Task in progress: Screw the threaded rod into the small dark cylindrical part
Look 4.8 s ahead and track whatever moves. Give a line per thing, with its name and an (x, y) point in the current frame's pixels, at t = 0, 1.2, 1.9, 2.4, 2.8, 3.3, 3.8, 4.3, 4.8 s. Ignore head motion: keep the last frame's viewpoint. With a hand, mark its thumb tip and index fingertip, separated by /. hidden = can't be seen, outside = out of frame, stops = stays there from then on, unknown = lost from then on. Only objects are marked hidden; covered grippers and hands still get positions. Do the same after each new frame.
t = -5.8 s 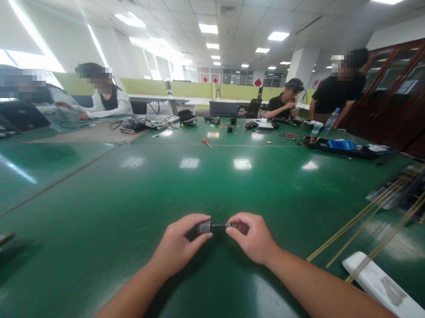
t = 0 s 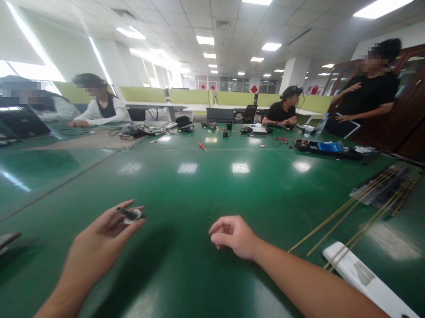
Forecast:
right hand: (211, 241)/(211, 237) (216, 236)/(213, 230) stops

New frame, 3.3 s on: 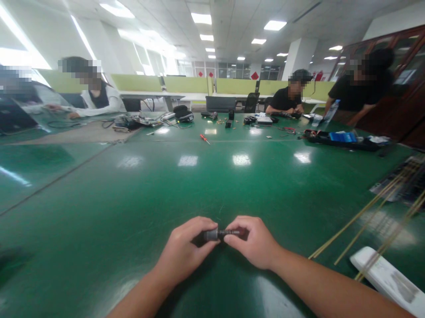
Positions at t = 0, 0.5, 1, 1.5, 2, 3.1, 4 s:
dark cylindrical part with threaded rod: (215, 235) (214, 236) (213, 235) (212, 235) (211, 233) (208, 232) (208, 230)
left hand: (215, 239)/(216, 230) (215, 239)/(217, 231) (213, 238)/(215, 231) (211, 238)/(213, 231) (210, 238)/(212, 230) (207, 237)/(209, 228) (206, 235)/(208, 226)

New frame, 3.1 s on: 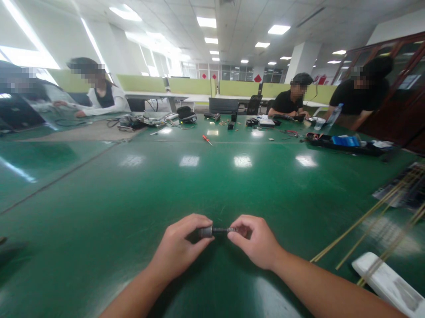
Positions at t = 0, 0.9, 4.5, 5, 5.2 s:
right hand: (230, 236)/(231, 237) (232, 234)/(233, 236) (222, 291)/(215, 271) stops

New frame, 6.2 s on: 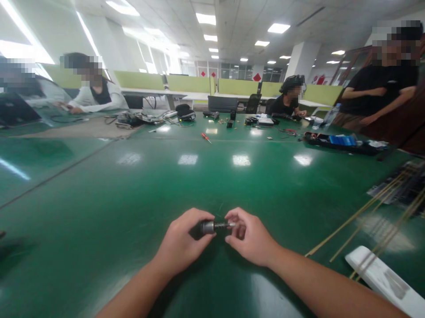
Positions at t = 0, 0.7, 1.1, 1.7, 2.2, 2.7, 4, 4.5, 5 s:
dark cylindrical part with threaded rod: (211, 227) (217, 233) (217, 233) (216, 233) (217, 233) (216, 232) stops
left hand: (209, 232)/(213, 223) (219, 238)/(221, 230) (218, 238)/(221, 231) (217, 236)/(219, 230) (216, 237)/(219, 229) (216, 237)/(219, 229) (215, 236)/(218, 228) stops
right hand: (228, 241)/(225, 223) (227, 239)/(224, 231) (225, 238)/(224, 236) (226, 237)/(225, 236) stops

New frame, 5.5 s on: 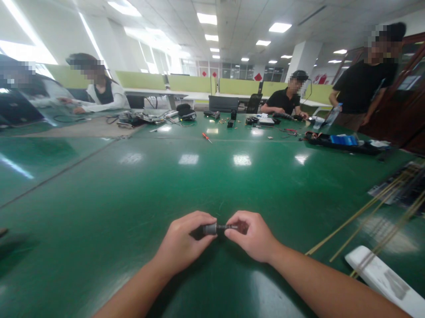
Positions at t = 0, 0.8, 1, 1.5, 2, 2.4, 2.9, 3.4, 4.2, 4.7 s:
left hand: (212, 233)/(216, 225) (211, 232)/(215, 224) (211, 232)/(214, 223) (211, 232)/(214, 223) (210, 232)/(213, 223) (210, 231)/(213, 222) (210, 230)/(212, 221) (209, 230)/(212, 221) (209, 228)/(210, 220) (208, 227)/(209, 218)

